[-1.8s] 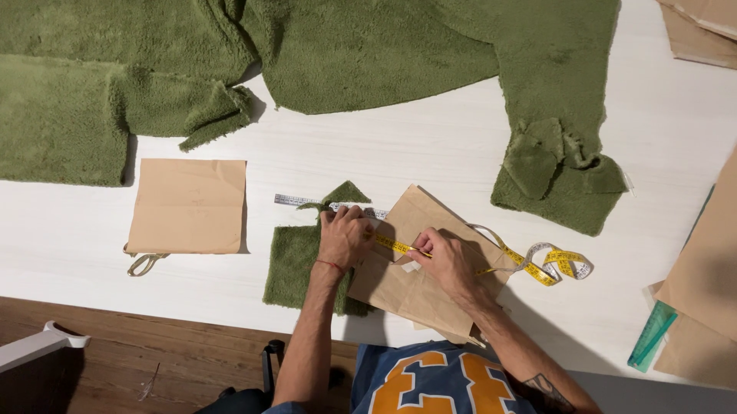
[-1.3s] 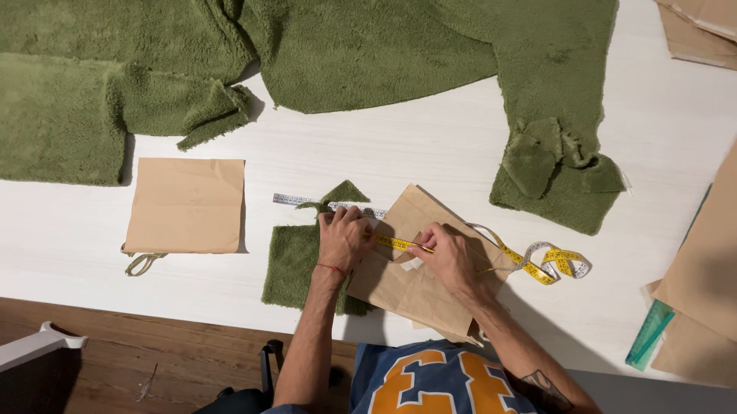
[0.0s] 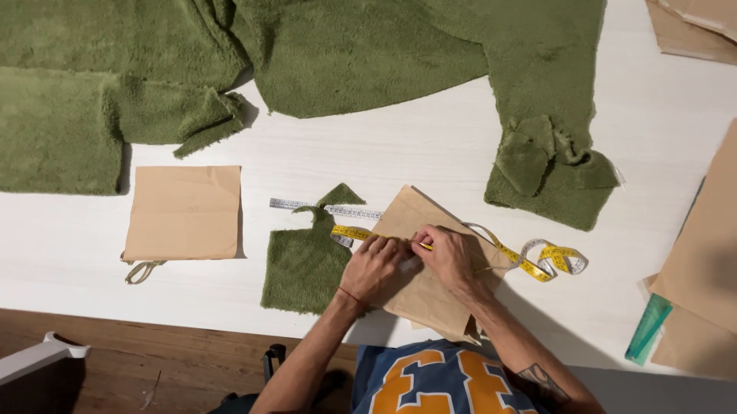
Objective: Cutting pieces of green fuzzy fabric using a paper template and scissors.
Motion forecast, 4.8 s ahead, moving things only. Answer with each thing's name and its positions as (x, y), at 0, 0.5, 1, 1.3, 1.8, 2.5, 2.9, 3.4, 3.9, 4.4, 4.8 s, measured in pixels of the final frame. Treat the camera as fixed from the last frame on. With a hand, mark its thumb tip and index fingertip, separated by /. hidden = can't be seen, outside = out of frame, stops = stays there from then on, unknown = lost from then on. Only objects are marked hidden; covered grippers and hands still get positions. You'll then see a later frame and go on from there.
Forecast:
yellow and white measuring tape: (507, 251) (510, 255) (514, 254) (515, 253) (438, 239) (444, 264) (428, 255) (428, 260) (490, 243) (512, 269) (512, 271)
left hand: (396, 264)/(398, 250) (402, 269)/(403, 245) (403, 271)/(402, 243) (403, 269)/(401, 243) (443, 266)/(430, 240) (403, 258)/(405, 245) (354, 244)/(353, 229) (329, 243)/(331, 230) (414, 274)/(414, 264) (393, 280)/(373, 251) (369, 277)/(344, 239)
right hand: (414, 248)/(419, 241) (425, 240)/(424, 229) (421, 231)/(419, 225) (425, 231)/(423, 220) (445, 245)/(466, 232) (457, 286)/(447, 278) (491, 276)/(482, 271) (511, 284)/(501, 275) (514, 264)/(515, 237) (543, 267)/(537, 257) (512, 292)/(520, 263)

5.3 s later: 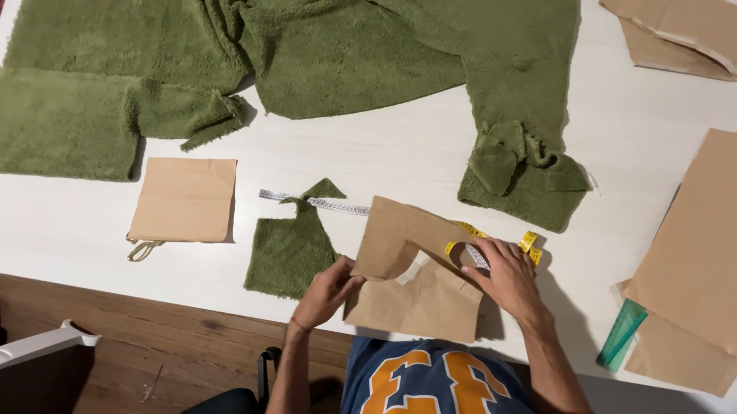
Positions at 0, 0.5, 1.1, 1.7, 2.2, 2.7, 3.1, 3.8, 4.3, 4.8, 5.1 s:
yellow and white measuring tape: (481, 244) (501, 250) (501, 250) (545, 233) (496, 247) (453, 193) (348, 86) (309, 174) (300, 168) (310, 167) (317, 167)
stack of brown paper pattern pieces: (415, 274) (386, 306) (650, 277) (694, 223) (694, 223) hidden hidden hidden hidden hidden hidden
rectangular brown paper template: (184, 200) (184, 200) (184, 200) (184, 200) (184, 200) (184, 200) (172, 179) (211, 177) (209, 174) (203, 175) (199, 180)
left hand: (357, 279)/(355, 279) (306, 285)/(301, 279) (654, 213)/(651, 202) (576, 275)/(575, 262) (389, 307)/(383, 304) (212, 288)/(207, 282) (202, 218)/(203, 204) (188, 216)/(183, 189) (184, 185)/(180, 160) (194, 197)/(182, 170) (201, 198)/(189, 170)
right hand: (466, 271)/(476, 240) (514, 258)/(471, 247) outside outside (375, 245)/(376, 236) (289, 157)/(293, 154) (328, 69)/(326, 60) (191, 151)/(199, 148) (188, 153)/(194, 144) (200, 171)/(204, 167) (206, 171)/(214, 168)

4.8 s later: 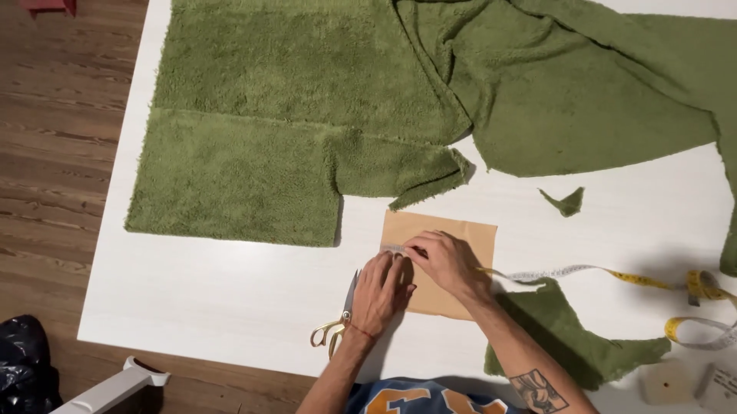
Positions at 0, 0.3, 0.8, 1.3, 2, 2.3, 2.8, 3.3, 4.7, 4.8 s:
yellow and white measuring tape: (605, 270) (600, 265) (575, 256) (589, 282) (588, 283) (589, 282) (588, 280) (584, 278) (608, 272) (630, 270)
right hand: (410, 253)/(410, 246) (407, 250)/(411, 244) (449, 258)/(457, 254) (494, 260)/(502, 258) (499, 258)/(503, 255) (499, 257)/(498, 253) (500, 258)/(500, 253) (499, 258)/(503, 255) (519, 258)/(521, 253) (539, 256)/(542, 252)

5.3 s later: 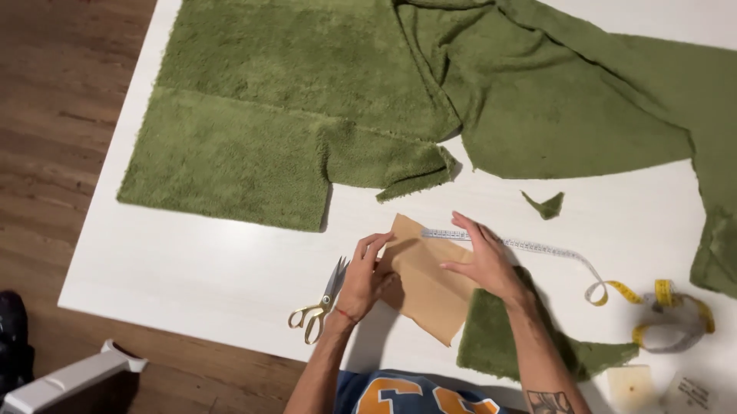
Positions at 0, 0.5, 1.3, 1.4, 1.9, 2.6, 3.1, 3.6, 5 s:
rectangular brown paper template: (428, 279) (281, 217) (263, 151) (263, 150) (265, 151) (253, 156) (262, 161) (269, 163) (271, 166)
large green fuzzy fabric: (435, 94) (435, 94) (405, 91) (405, 95) (393, 86) (373, 79) (366, 76) (348, 71) (323, 64)
left hand: (392, 277)/(390, 233) (230, 207)/(224, 145) (249, 183)/(243, 145) (249, 183)/(241, 144) (239, 175)/(236, 148) (224, 171)/(220, 145) (226, 171)/(225, 146) (234, 173)/(237, 149) (130, 187)/(126, 190)
right hand: (447, 262)/(460, 213) (308, 243)/(302, 202) (377, 133)/(395, 121) (379, 138)/(400, 123) (350, 142)/(363, 121) (309, 186)/(317, 181) (335, 135)/(339, 113) (284, 202)/(292, 179) (313, 207)/(320, 213)

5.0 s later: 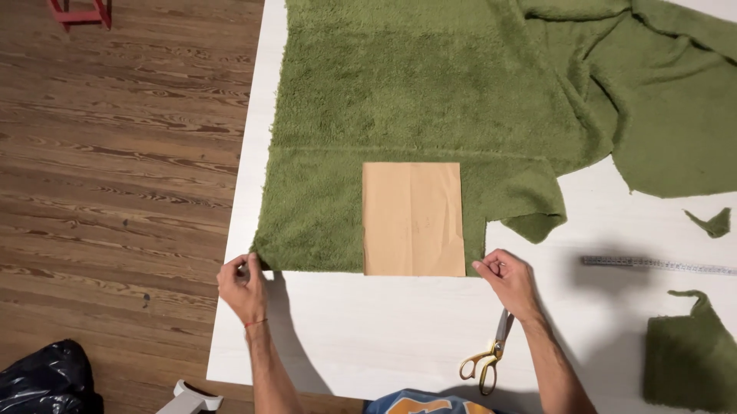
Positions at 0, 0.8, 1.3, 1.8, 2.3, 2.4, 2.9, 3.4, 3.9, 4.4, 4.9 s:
rectangular brown paper template: (413, 219) (414, 218) (416, 212) (420, 210) stops
large green fuzzy fabric: (507, 115) (513, 112) (513, 112) (513, 112) (513, 112) (513, 112) (517, 109) (511, 97) (502, 102) (504, 103) (506, 95)
left hand: (259, 254)/(253, 258) (375, 239)/(361, 201) (406, 276)/(411, 239) (405, 276)/(415, 247) (435, 246)/(425, 202) (419, 235)/(408, 195) (297, 153)/(296, 136) (294, 165)/(291, 159) (287, 168)/(286, 162) (284, 149)/(283, 144) (300, 122)/(298, 120)
right hand: (476, 265)/(483, 271) (426, 280)/(434, 247) (446, 277)/(458, 241) (455, 284)/(456, 260) (459, 277)/(465, 255) (468, 270)/(475, 251) (505, 166)/(516, 146) (522, 209)/(530, 198) (549, 265)/(556, 251) (602, 205)/(608, 200) (561, 131)/(581, 131)

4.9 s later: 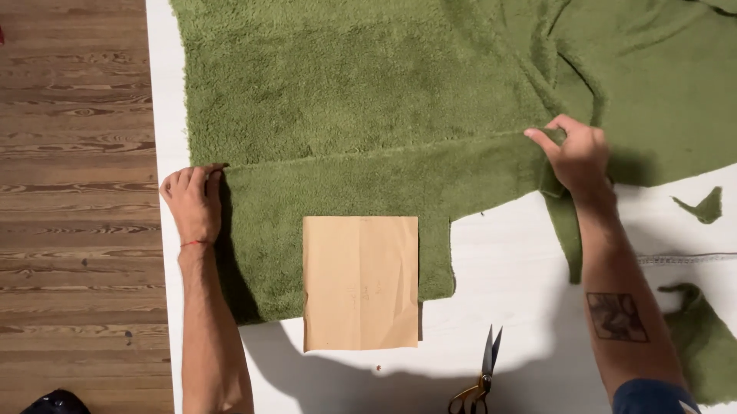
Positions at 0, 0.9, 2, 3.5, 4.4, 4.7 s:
rectangular brown paper template: (360, 282) (359, 297) (369, 278) (362, 261) (360, 273) (362, 277)
left hand: (219, 172)/(217, 168) (342, 244)/(323, 213) (327, 210)/(325, 201) (406, 279)/(388, 223) (398, 269)/(368, 204) (400, 268)/(366, 203)
right hand: (529, 135)/(552, 131) (426, 273)/(449, 252) (433, 278)/(439, 249) (425, 304)/(420, 298) (396, 244)/(401, 207) (398, 244)/(403, 208)

